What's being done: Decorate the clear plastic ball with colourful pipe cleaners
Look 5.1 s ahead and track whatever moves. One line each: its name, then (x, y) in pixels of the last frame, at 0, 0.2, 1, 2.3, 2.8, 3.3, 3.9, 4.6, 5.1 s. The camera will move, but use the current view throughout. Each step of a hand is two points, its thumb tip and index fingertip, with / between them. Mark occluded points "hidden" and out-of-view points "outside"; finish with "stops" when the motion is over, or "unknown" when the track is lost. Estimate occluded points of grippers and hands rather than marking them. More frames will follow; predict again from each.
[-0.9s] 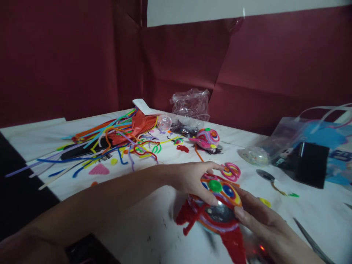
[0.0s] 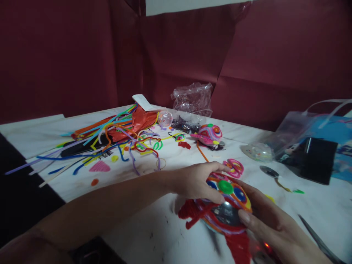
clear plastic ball decorated with a pipe-cleaner face and red fins: (224, 205) (225, 206) (224, 202) (225, 204) (225, 205) (223, 199) (227, 203) (225, 196) (223, 194)
left hand: (227, 205)/(231, 173) (227, 206)/(231, 174) (224, 199)/(225, 172) (228, 201)/(228, 175) (229, 203)/(227, 176) (227, 195)/(223, 174) (236, 218)/(217, 159) (226, 200)/(217, 163) (223, 199)/(215, 162)
right hand: (241, 199)/(231, 182) (241, 196)/(232, 184) (243, 207)/(234, 179) (236, 219)/(234, 181) (243, 226)/(235, 184) (247, 212)/(249, 218) (249, 211)/(242, 188) unknown

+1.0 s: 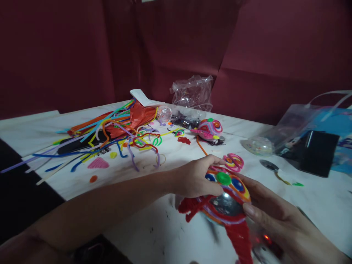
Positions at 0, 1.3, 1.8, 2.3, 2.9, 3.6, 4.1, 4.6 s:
clear plastic ball decorated with a pipe-cleaner face and red fins: (224, 197) (225, 199) (225, 199) (223, 194) (227, 197) (225, 190) (223, 188) (224, 188)
left hand: (224, 194)/(225, 167) (229, 195)/(228, 170) (230, 197)/(228, 171) (228, 190)/(223, 169) (236, 212)/(217, 154) (227, 194)/(217, 157) (223, 193)/(215, 157) (223, 193)/(215, 156)
right hand: (244, 202)/(234, 174) (236, 213)/(234, 176) (243, 219)/(235, 178) (248, 206)/(250, 212) (249, 205)/(242, 182) unknown

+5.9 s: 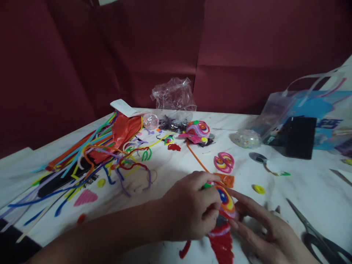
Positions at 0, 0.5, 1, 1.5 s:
clear plastic ball decorated with a pipe-cleaner face and red fins: (217, 208) (217, 208) (214, 203) (213, 199)
left hand: (215, 209)/(221, 212) (210, 204)/(219, 202) (221, 225)/(221, 202) (222, 220)/(233, 214)
right hand: (234, 215)/(225, 193) (231, 214)/(221, 192) (227, 207)/(218, 186) (224, 205)/(218, 187)

